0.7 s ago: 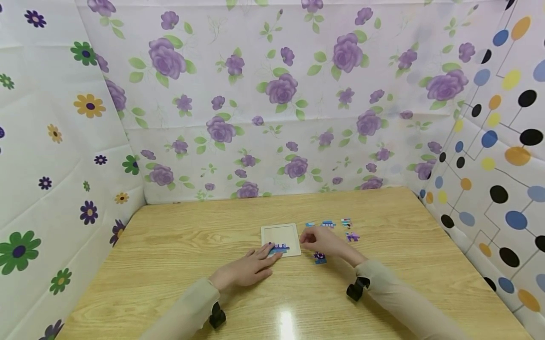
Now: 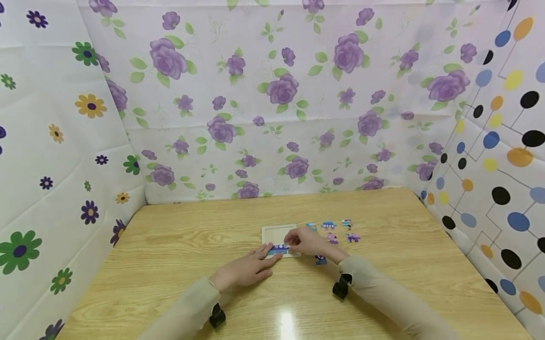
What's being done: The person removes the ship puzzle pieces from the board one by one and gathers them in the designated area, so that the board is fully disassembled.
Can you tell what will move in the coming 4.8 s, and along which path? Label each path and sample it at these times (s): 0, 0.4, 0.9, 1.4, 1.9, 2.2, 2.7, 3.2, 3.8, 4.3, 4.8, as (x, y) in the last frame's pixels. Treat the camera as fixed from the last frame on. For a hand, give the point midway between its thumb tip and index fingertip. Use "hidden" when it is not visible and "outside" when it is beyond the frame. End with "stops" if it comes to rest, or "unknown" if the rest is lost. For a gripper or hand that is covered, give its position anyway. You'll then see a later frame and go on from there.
blue and purple puzzle edge piece: (282, 249) (282, 250) (282, 248) (283, 247) (294, 241) (299, 240) (309, 241) (316, 244) (325, 246) (335, 253) (337, 255)
right hand: (283, 244) (281, 247) (281, 247) (283, 240) (294, 236) (300, 236) (309, 237) (315, 240) (325, 241) (334, 245) (335, 249)

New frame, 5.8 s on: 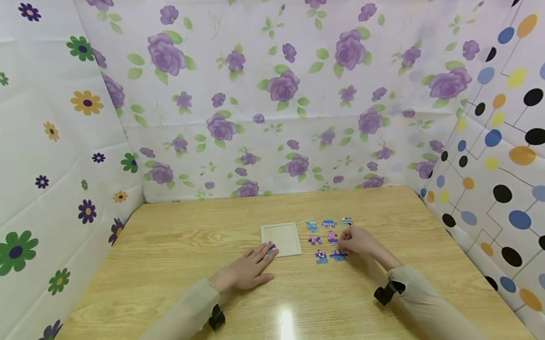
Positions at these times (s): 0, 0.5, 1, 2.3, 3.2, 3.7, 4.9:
blue and purple puzzle corner piece: (272, 248) (272, 248) (272, 248) (272, 248) (271, 248) (272, 247) (297, 241)
right hand: (334, 243) (324, 238) (315, 237) (280, 238) (272, 242) (272, 240) (295, 233)

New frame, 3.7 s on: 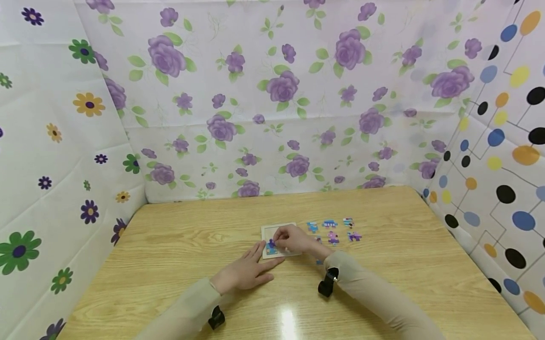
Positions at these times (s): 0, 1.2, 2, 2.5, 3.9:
blue and purple puzzle corner piece: (272, 247) (297, 242) (316, 239) (331, 238) (357, 252)
right hand: (272, 240) (295, 234) (314, 231) (327, 229) (354, 244)

